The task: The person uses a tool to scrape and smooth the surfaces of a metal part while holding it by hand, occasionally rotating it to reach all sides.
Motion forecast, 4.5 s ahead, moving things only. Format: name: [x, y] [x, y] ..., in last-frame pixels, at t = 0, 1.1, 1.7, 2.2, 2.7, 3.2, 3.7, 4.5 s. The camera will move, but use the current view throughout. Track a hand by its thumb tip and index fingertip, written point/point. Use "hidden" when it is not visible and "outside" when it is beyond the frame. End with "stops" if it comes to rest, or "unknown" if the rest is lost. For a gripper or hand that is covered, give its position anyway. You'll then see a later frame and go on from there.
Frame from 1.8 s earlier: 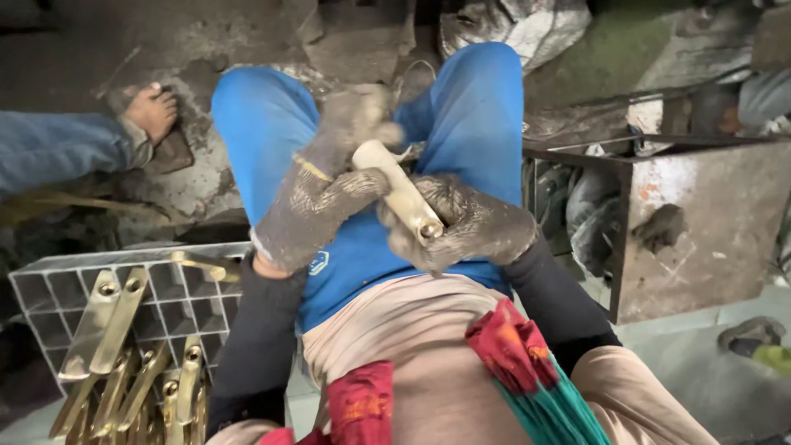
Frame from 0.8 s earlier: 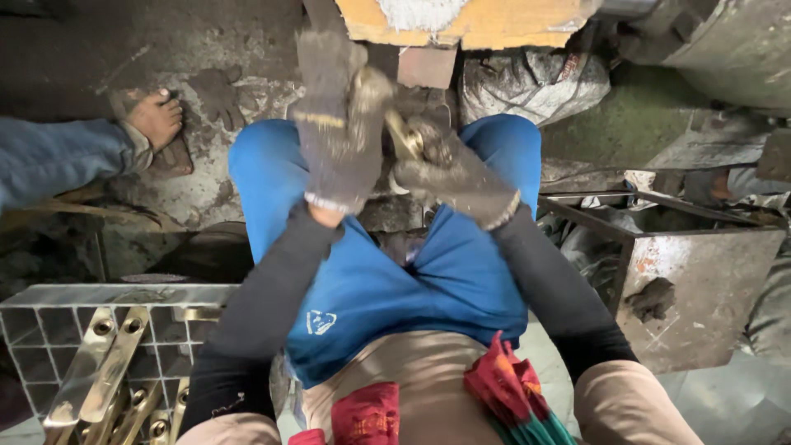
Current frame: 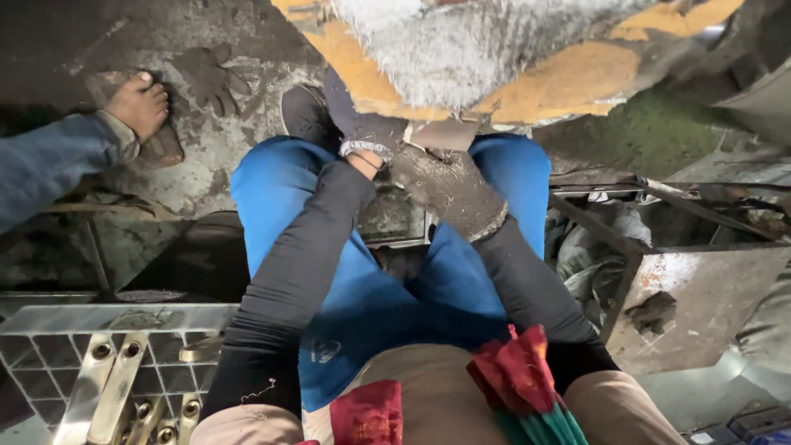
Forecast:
brass lever handle: hidden [506, 375] [499, 332] [454, 176] [423, 135] [428, 131] [415, 129] [411, 124]
left hand: [423, 72]/[419, 64] [516, 407]/[516, 333] [520, 338]/[509, 320] [438, 194]/[442, 180] [415, 142]/[412, 121] [428, 128]/[433, 114] [390, 94]/[409, 92] [407, 147]/[419, 131]
right hand: [414, 182]/[401, 153] [489, 413]/[476, 364] [461, 345]/[502, 298] [441, 216]/[438, 171] [408, 174]/[409, 151] [417, 170]/[408, 145] [464, 151]/[458, 125] [411, 175]/[416, 158]

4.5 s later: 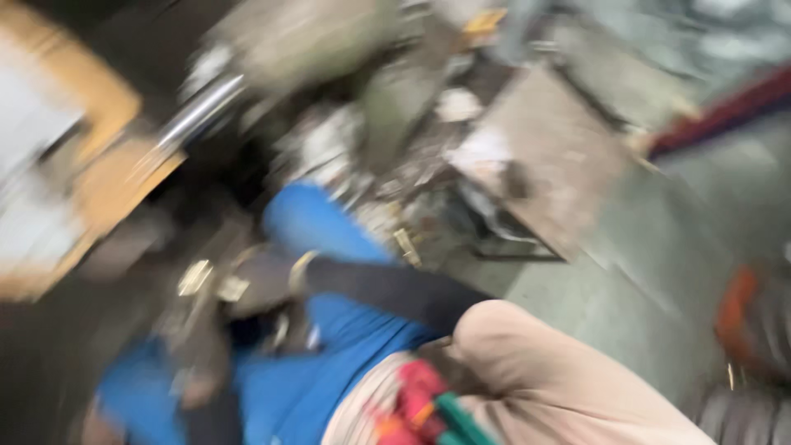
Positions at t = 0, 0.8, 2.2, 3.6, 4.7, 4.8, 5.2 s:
brass lever handle: [210, 282] [233, 254] [238, 274] [321, 331] [212, 260] [215, 258] [226, 280]
left hand: [228, 293]/[230, 277] [216, 253]/[215, 245] [225, 255]/[224, 250] [324, 366]/[299, 330] [203, 258]/[202, 246] [203, 262]/[197, 247] [213, 298]/[209, 271]
right hand: [233, 310]/[239, 294] [241, 277]/[224, 261] [230, 288]/[212, 272] [319, 354]/[314, 300] [205, 286]/[179, 261] [211, 287]/[186, 262] [221, 307]/[213, 295]

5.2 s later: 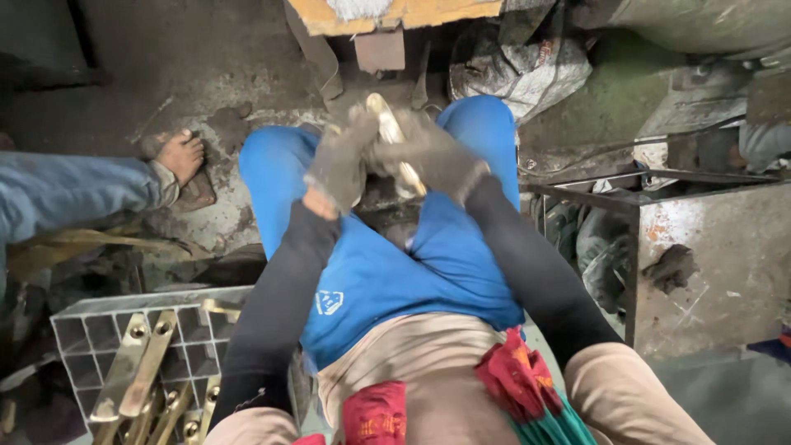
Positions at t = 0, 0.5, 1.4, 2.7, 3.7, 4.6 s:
brass lever handle: [393, 138] [456, 244] [393, 118] [450, 235] [407, 125] hidden
left hand: [367, 144]/[384, 118] [444, 260]/[450, 222] [376, 127]/[382, 111] [446, 242]/[455, 201] [380, 124]/[383, 115] [362, 170]/[361, 170]
right hand: [380, 158]/[372, 142] [430, 268]/[451, 218] [390, 134]/[415, 144] [430, 239]/[433, 212] [391, 109]/[392, 109] [487, 196]/[493, 201]

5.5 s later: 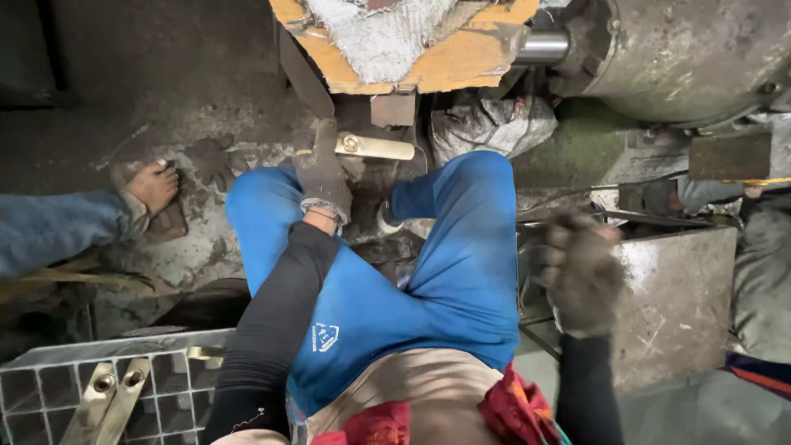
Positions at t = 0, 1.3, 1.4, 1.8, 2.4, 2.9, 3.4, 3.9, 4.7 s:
brass lever handle: [373, 147] [381, 286] [417, 283] [437, 284] [366, 171] [350, 159] [367, 159] [343, 153] [366, 161]
dark lump of polishing compound: [586, 235] [647, 285] [658, 290] [625, 312] stops
left hand: [349, 179]/[343, 176] [343, 267]/[348, 252] [410, 278]/[389, 245] [380, 247]/[392, 224] [339, 169]/[344, 153] [335, 145]/[328, 127] [365, 174]/[363, 170] [315, 134]/[318, 121] [327, 134]/[338, 142]
right hand: [590, 253]/[568, 231] [611, 277]/[626, 275] [605, 280]/[608, 284] [456, 327]/[465, 277] [356, 201]/[350, 185] [370, 190]/[359, 184] [375, 165]/[364, 158] [354, 193]/[347, 190] [368, 175]/[365, 173]

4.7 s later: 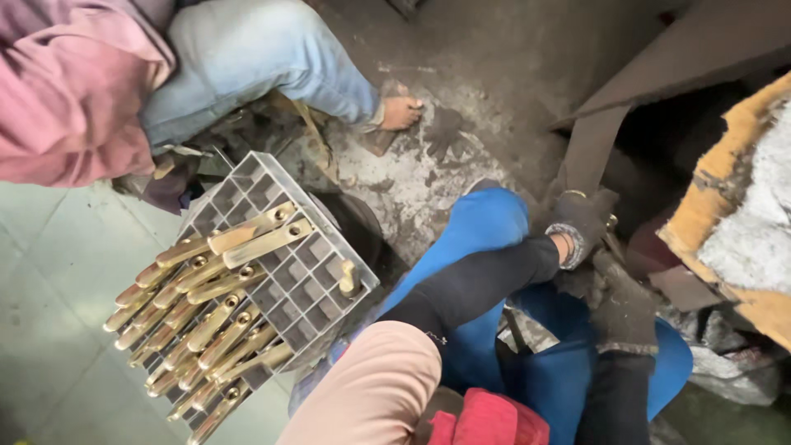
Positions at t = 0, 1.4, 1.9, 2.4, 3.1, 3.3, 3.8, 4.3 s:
brass lever handle: [618, 247] [674, 428] [640, 276] [647, 327] outside outside [644, 294] [643, 267]
left hand: [612, 196]/[608, 207] [734, 375]/[745, 361] [600, 236]/[606, 224] [585, 257]/[583, 253] [717, 399]/[738, 385] [706, 387]/[741, 385] [631, 242]/[638, 234] [617, 237]/[610, 233]
right hand: [611, 261]/[607, 255] [601, 427]/[655, 385] [638, 304]/[655, 281] [640, 288]/[642, 295] outside/[663, 414] outside/[658, 406] [625, 326]/[653, 306] [648, 306]/[642, 314]

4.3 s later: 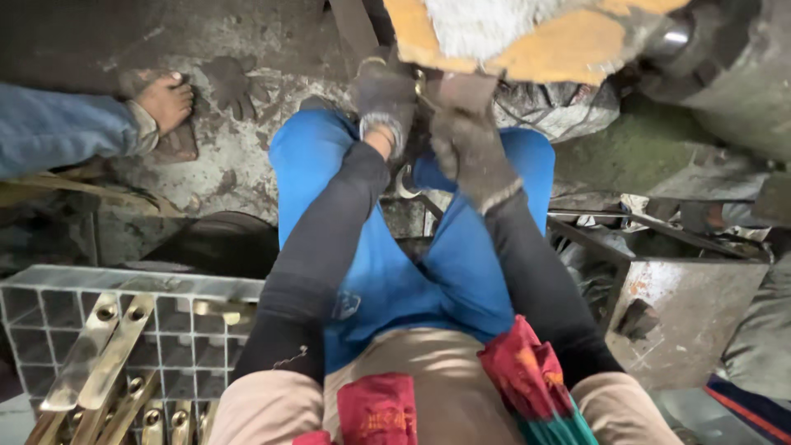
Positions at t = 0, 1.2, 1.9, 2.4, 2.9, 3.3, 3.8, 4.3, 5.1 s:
brass lever handle: [433, 99] [429, 117] [410, 91] [477, 277] [459, 241] [453, 236] [443, 131] [438, 120] [442, 144]
left hand: [410, 85]/[405, 86] [415, 125]/[406, 114] [383, 58]/[383, 43] [448, 208]/[459, 184] [422, 194]/[435, 164] [423, 170]/[431, 156] [399, 99]/[401, 79] [397, 89]/[402, 93] [401, 103]/[406, 82]
right hand: [440, 136]/[441, 146] [448, 151]/[441, 138] [418, 139]/[406, 133] [460, 337]/[466, 316] [450, 299]/[450, 279] [443, 292]/[440, 266] [445, 173]/[436, 156] [443, 167]/[444, 167] [446, 179]/[448, 142]

